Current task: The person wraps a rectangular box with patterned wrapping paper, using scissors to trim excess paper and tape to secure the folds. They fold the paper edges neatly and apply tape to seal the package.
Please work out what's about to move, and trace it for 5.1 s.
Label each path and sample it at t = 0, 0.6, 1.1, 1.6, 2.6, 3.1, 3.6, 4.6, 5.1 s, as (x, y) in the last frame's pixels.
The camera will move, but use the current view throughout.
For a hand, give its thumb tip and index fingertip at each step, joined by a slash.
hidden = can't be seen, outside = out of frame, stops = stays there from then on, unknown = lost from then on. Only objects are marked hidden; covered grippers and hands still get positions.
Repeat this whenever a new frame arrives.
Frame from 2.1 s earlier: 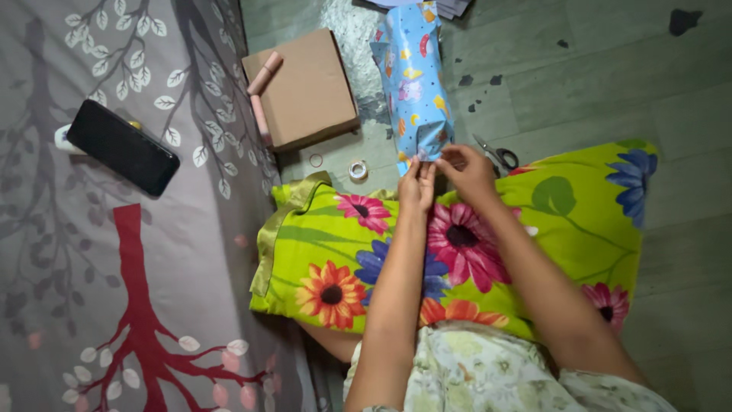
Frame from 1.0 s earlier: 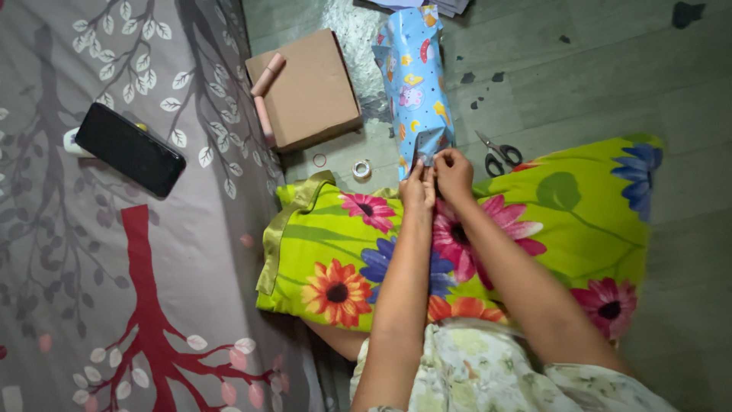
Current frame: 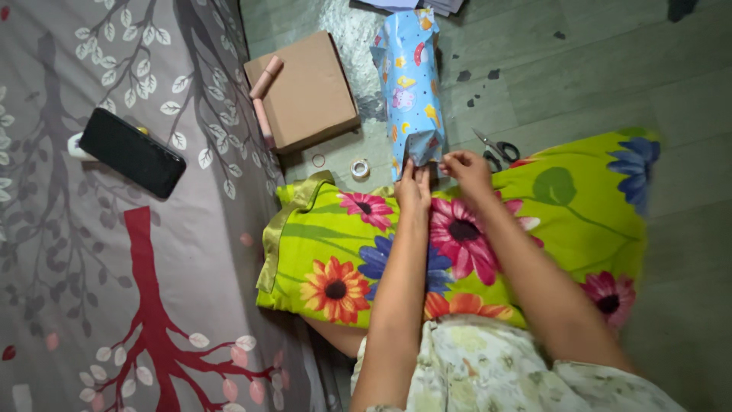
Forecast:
small piece of clear tape: (438, 162) (446, 173) (446, 176) (446, 177) (453, 166) (491, 66) (465, 16) (483, 17) (482, 33)
left hand: (411, 162)/(407, 156) (442, 173)/(440, 170) (442, 180)/(438, 178) (440, 183)/(442, 181) (448, 167)/(444, 161) (433, 104)/(429, 98) (407, 95)/(407, 89) (410, 98)/(406, 93) (422, 114)/(406, 94)
right hand: (448, 159)/(445, 159) (452, 174)/(451, 168) (454, 177)/(452, 175) (453, 178)/(451, 175) (463, 169)/(463, 160) (491, 66)/(491, 86) (466, 19)/(472, 15) (485, 14)/(489, 19) (484, 32)/(486, 28)

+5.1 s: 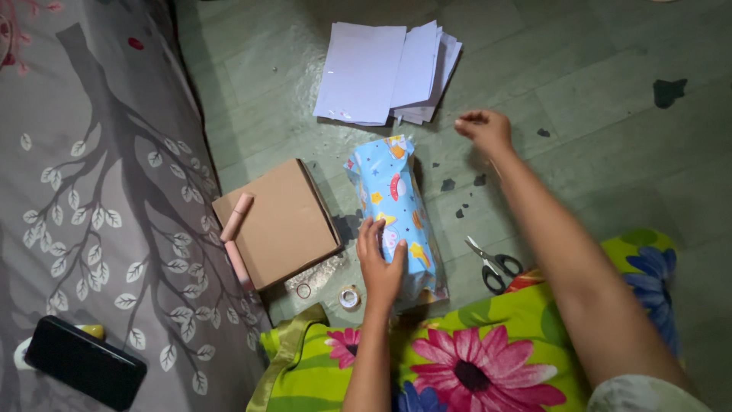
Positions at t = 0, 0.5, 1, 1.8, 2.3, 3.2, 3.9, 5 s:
package in blue patterned wrapping paper: (398, 215) (399, 211) (398, 211) (399, 215) (395, 213) (389, 218) (386, 239) (384, 237)
small piece of clear tape: (457, 124) (438, 90) hidden hidden hidden hidden hidden hidden
left hand: (402, 244)/(381, 223) (404, 239)/(384, 219) (403, 237)/(384, 217) (405, 243)/(382, 222) (407, 247)/(369, 228) (407, 255)/(345, 216) (400, 287)/(336, 248) (406, 288)/(386, 253)
right hand: (459, 123)/(461, 117) (438, 92)/(440, 87) (441, 101)/(437, 94) (445, 89)/(445, 86) (450, 191)/(448, 195) (454, 243)/(461, 239) (428, 254)/(426, 248) (415, 251)/(413, 238)

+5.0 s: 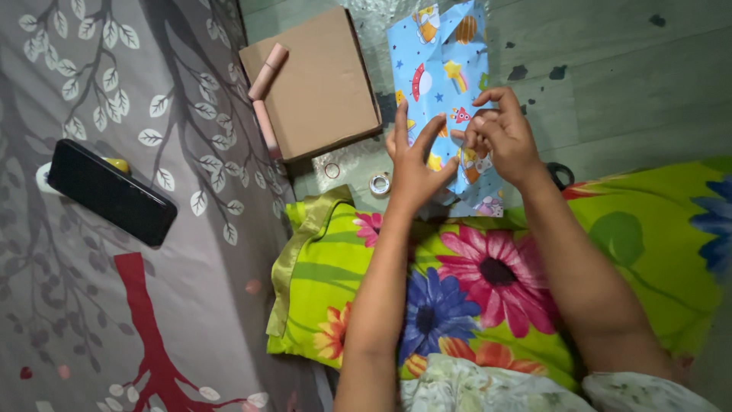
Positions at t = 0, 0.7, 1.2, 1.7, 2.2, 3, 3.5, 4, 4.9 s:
package in blue patterned wrapping paper: (441, 103) (446, 103) (446, 102) (451, 94) (459, 103) (478, 112) (479, 112) (479, 119) (470, 120)
left hand: (455, 163)/(444, 119) (455, 162)/(442, 117) (458, 160)/(444, 115) (473, 164)/(411, 112) (500, 156)/(424, 120) (506, 156)/(501, 107) (501, 161)/(505, 98) (461, 146)/(496, 107) (450, 156)/(480, 120)
right hand: (478, 121)/(478, 105) (472, 124)/(474, 106) (466, 137)/(467, 126) (456, 149)/(485, 119) (481, 131)/(499, 98) (480, 138)/(492, 115) (479, 137)/(495, 115) (524, 116)/(528, 112) (491, 152)/(488, 140)

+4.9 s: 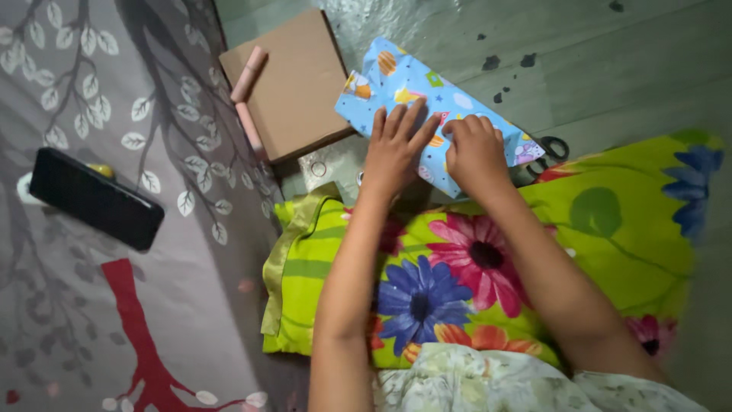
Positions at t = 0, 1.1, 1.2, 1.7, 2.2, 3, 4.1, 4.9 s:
right hand: (453, 144)/(448, 133) (449, 141)/(448, 135) (450, 139)/(449, 131) (446, 129)/(449, 127) (444, 124)/(452, 123) (446, 132)/(451, 129) stops

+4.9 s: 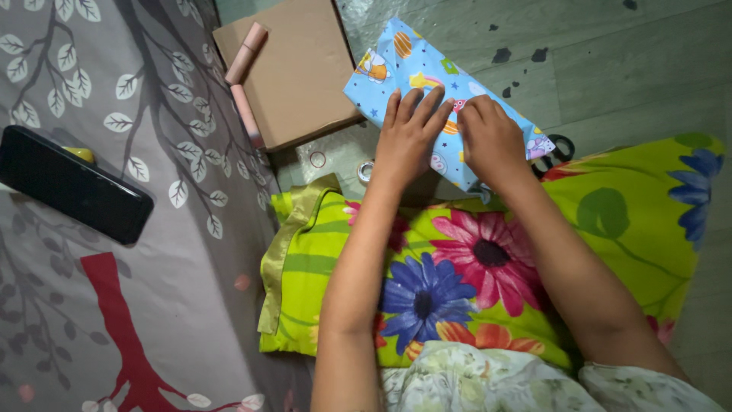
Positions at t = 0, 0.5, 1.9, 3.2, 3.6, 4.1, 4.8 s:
package in blue patterned wrapping paper: (441, 103) (439, 104) (438, 94) (434, 97) (442, 107) (438, 127) (447, 136)
small piece of clear tape: hidden (464, 121) (454, 116) (466, 98) hidden hidden (470, 170)
left hand: (428, 133)/(449, 100) (428, 137)/(449, 98) (429, 152)/(454, 134) (431, 148)/(443, 112) (432, 180)/(436, 121) (417, 177)/(422, 149) (405, 171)/(405, 158)
right hand: (460, 127)/(462, 117) (468, 125)/(469, 117) (465, 122)/(458, 117) (476, 101)/(470, 86) (472, 157)/(464, 122) (463, 182)/(454, 151) (477, 172)/(474, 166)

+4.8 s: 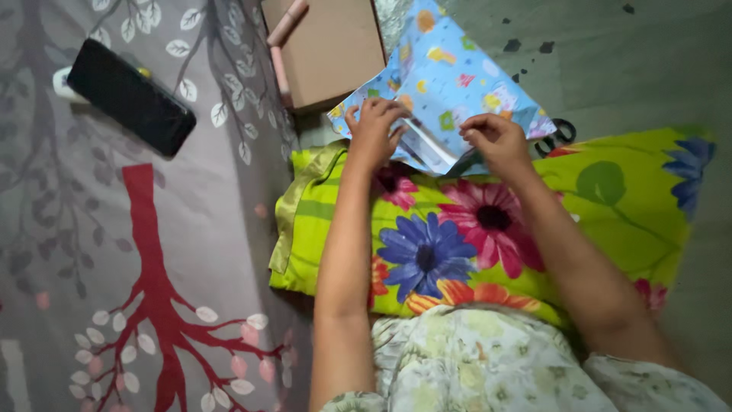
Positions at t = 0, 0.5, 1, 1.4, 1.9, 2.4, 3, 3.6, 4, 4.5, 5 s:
package in blue patterned wrapping paper: (444, 97) (469, 91) (475, 87) (475, 87) (473, 81) (465, 76) (452, 63) (442, 43) stops
small piece of clear tape: (462, 130) (480, 140) (506, 138) (504, 129) (468, 142) (452, 128) outside outside outside stops
left hand: (405, 130)/(406, 117) (386, 157)/(386, 142) (389, 142)/(386, 132) (385, 142)/(381, 134) (382, 151)/(389, 149) (395, 135)/(406, 136) (412, 70)/(411, 63) (409, 57)/(403, 46) stops
right hand: (467, 133)/(465, 128) (490, 139)/(489, 131) (514, 129)/(510, 133) (512, 119)/(505, 135) (474, 130)/(466, 139) (453, 122)/(453, 135) outside outside outside outside outside

